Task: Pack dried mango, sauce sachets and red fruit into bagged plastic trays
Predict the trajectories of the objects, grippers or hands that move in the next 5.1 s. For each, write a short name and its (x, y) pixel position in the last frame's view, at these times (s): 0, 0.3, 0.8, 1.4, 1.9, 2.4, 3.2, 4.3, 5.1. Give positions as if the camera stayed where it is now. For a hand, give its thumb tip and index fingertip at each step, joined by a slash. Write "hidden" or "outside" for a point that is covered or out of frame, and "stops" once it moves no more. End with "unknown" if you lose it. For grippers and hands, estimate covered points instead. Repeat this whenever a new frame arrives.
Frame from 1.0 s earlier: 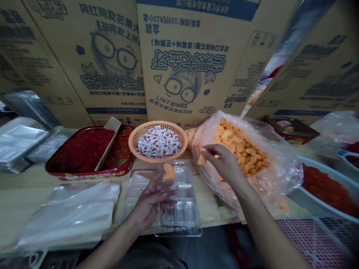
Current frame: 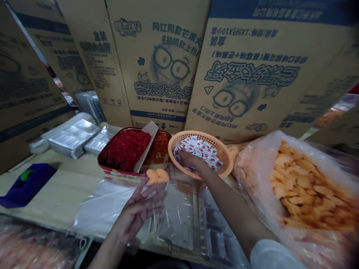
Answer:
clear compartment tray: (155, 196) (145, 193) (138, 185) (136, 189) (130, 187) (113, 184) (117, 182) (115, 183) (108, 182)
dried mango slice: (152, 176) (143, 172) (137, 172) (131, 172) (120, 174) (99, 172) (103, 171) (104, 173) (94, 171)
dried mango slice: (162, 176) (152, 171) (146, 171) (140, 170) (130, 170) (110, 168) (113, 167) (113, 168) (105, 167)
white and red sauce sachet: hidden hidden (185, 156) (134, 191) (121, 191) (102, 187) (107, 184) (107, 184) (98, 184)
white and red sauce sachet: hidden hidden hidden (149, 181) (140, 182) (120, 178) (123, 175) (123, 175) (115, 175)
orange candied fruit pieces: hidden hidden hidden hidden hidden hidden (142, 171) (111, 203) (103, 202)
left hand: (150, 202)/(146, 177) (141, 195)/(138, 173) (136, 194)/(135, 173) (132, 202)/(131, 173) (119, 204)/(118, 175) (100, 199)/(97, 175) (106, 195)/(104, 172) (106, 193)/(105, 172) (97, 193)/(95, 172)
right hand: (181, 161)/(176, 155) (189, 156)/(187, 157) (185, 151)/(187, 154) (144, 177)/(146, 179) (143, 171)/(142, 170) unknown

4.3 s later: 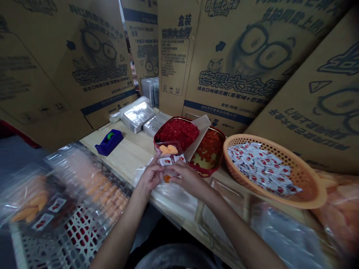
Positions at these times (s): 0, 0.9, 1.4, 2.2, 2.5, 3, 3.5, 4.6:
clear compartment tray: (172, 163) (166, 160) (157, 159) (139, 155) (139, 156) (152, 155) (169, 164) (170, 170)
dried mango slice: (164, 151) (157, 147) (147, 147) (127, 145) (127, 145) (141, 144) (159, 150) (159, 153)
dried mango slice: (172, 149) (165, 147) (156, 145) (136, 142) (136, 142) (149, 142) (168, 149) (169, 152)
white and red sauce sachet: (165, 161) (159, 159) (149, 158) (130, 156) (130, 156) (144, 155) (161, 162) (162, 166)
white and red sauce sachet: (179, 159) (172, 156) (163, 154) (144, 149) (144, 150) (158, 150) (176, 159) (177, 163)
orange candied fruit pieces: (167, 179) (161, 175) (152, 175) (135, 171) (135, 172) (148, 171) (163, 181) (164, 186)
orange candied fruit pieces: hidden (178, 171) (170, 168) (152, 162) (153, 163) (166, 164) (183, 176) (184, 181)
red candied fruit pieces: hidden hidden hidden hidden hidden (159, 156) (173, 178) (174, 181)
left hand: (165, 169)/(164, 151) (158, 165)/(156, 148) (149, 165)/(146, 149) (130, 162)/(125, 147) (130, 163)/(124, 147) (143, 162)/(139, 146) (159, 170)/(157, 150) (161, 176)/(158, 154)
right hand: (171, 176)/(166, 171) (205, 155)/(200, 155) (183, 147)/(178, 147) (157, 142)/(156, 142) (159, 142)/(158, 142) (160, 156)/(161, 157) (187, 162)/(181, 157) (187, 149)/(182, 142)

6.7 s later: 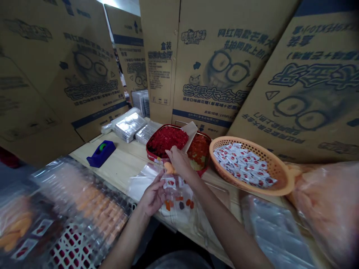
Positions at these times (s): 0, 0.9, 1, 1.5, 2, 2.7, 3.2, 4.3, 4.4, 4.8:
clear compartment tray: (177, 188) (178, 186) (181, 189) (212, 197) (220, 199) (233, 191) (244, 161) (225, 164) (225, 165) (219, 168)
clear tray lid: (178, 187) (177, 184) (181, 188) (216, 199) (225, 201) (245, 195) (279, 169) (255, 171) (256, 173) (247, 177)
clear plastic sleeve bag: (146, 187) (146, 187) (146, 187) (146, 187) (165, 195) (189, 174) (207, 208) (197, 210) (196, 212) (194, 236)
dried mango slice: (169, 167) (170, 165) (175, 167) (207, 169) (218, 171) (243, 163) (266, 147) (247, 151) (245, 150) (237, 150)
dried mango slice: hidden (179, 166) (185, 167) (218, 175) (229, 178) (254, 173) (275, 159) (253, 162) (254, 161) (247, 160)
white and red sauce sachet: (169, 183) (169, 182) (173, 184) (203, 185) (211, 187) (231, 174) (243, 149) (225, 154) (224, 156) (217, 159)
white and red sauce sachet: hidden (185, 181) (190, 185) (221, 194) (231, 198) (250, 193) (254, 169) (236, 173) (236, 174) (232, 176)
orange candied fruit pieces: (169, 205) (167, 206) (171, 209) (196, 208) (202, 207) (214, 189) (218, 150) (204, 159) hidden hidden
orange candied fruit pieces: (190, 203) (191, 206) (195, 212) (223, 223) (230, 227) (241, 218) (230, 178) (215, 184) (215, 186) (217, 193)
red candied fruit pieces: (181, 202) (180, 204) (184, 208) (211, 213) (217, 216) (229, 202) (225, 163) (212, 171) (212, 170) (209, 179)
left hand: (165, 181)/(166, 170) (168, 185)/(165, 167) (173, 186)/(170, 168) (168, 182)/(168, 176) (170, 189)/(169, 187) (176, 170)/(171, 177) (197, 205)/(187, 195) (186, 190)/(179, 192) (185, 188)/(178, 190) (189, 190)/(184, 190)

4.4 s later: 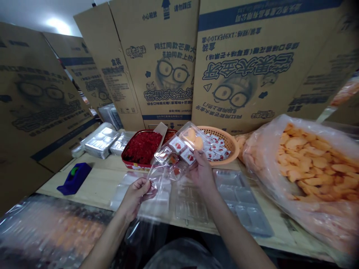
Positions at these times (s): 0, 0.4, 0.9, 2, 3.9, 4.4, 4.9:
clear compartment tray: (181, 152) (176, 156) (173, 160) (166, 187) hidden hidden hidden
clear tray lid: (181, 150) (176, 155) (173, 159) (166, 186) hidden hidden hidden
clear plastic sleeve bag: (154, 196) (151, 213) (154, 209) (159, 205) hidden hidden hidden
dried mango slice: (191, 136) (185, 138) (177, 142) (163, 161) hidden hidden hidden
dried mango slice: (198, 143) (193, 143) (185, 145) (173, 163) hidden hidden hidden
white and red sauce sachet: (178, 145) (173, 149) (168, 156) (159, 180) hidden hidden hidden
white and red sauce sachet: (189, 157) (186, 159) (182, 162) (175, 183) hidden hidden hidden
orange candied fruit pieces: (176, 171) (178, 176) (176, 182) (174, 208) hidden hidden hidden
red candied fruit pieces: (172, 159) (171, 168) (169, 175) (164, 204) hidden hidden hidden
left hand: (151, 182)/(149, 186) (154, 182)/(153, 184) (153, 180)/(153, 180) (155, 174)/(160, 172) unknown
right hand: (194, 151)/(196, 147) (191, 152)/(192, 148) (185, 154)/(185, 151) (174, 152)/(174, 151) (218, 169)/(220, 166) (229, 175)/(225, 172) (233, 169)/(229, 167)

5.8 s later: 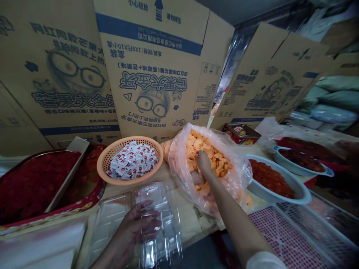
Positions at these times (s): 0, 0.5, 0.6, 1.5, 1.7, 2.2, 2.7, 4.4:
clear compartment tray: (157, 223) (157, 206) (156, 204) (158, 198) (156, 200) (152, 200) (120, 209) (50, 240)
dried mango slice: hidden hidden hidden (162, 177) (160, 179) (150, 180) (116, 188) (38, 214)
dried mango slice: hidden hidden hidden hidden hidden (193, 150) (130, 182) (59, 204)
left hand: (154, 216)/(151, 204) (160, 203)/(159, 195) (161, 199)/(160, 191) (163, 194)/(160, 183) (160, 194)/(158, 183) (151, 197)/(149, 184) (121, 209)/(122, 192) (36, 249)/(47, 221)
right hand: (198, 157)/(197, 153) (194, 141)/(198, 139) unknown

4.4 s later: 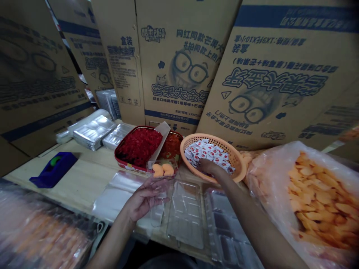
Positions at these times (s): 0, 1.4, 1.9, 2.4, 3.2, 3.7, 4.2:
clear compartment tray: (160, 191) (150, 192) (141, 192) (110, 180) (104, 176) (113, 172) (130, 166)
dried mango slice: (158, 170) (144, 174) (132, 173) (99, 166) (92, 163) (104, 160) (119, 155)
dried mango slice: (168, 170) (154, 171) (143, 171) (111, 163) (104, 160) (115, 157) (128, 152)
white and red sauce sachet: hidden (145, 191) (131, 191) (100, 181) (94, 178) (104, 173) (121, 165)
white and red sauce sachet: hidden (157, 189) (149, 187) (116, 174) (111, 170) (121, 167) (135, 161)
left hand: (158, 194)/(161, 178) (137, 205)/(148, 180) (122, 207)/(132, 180) (93, 193)/(102, 168) (86, 191)/(94, 167) (97, 184)/(107, 162) (117, 175)/(123, 156)
right hand: (197, 169)/(199, 166) (156, 199)/(146, 184) (154, 170)/(150, 168) (146, 154)/(145, 150) (127, 151)/(126, 153) (157, 143)/(155, 143) (167, 156)/(166, 156)

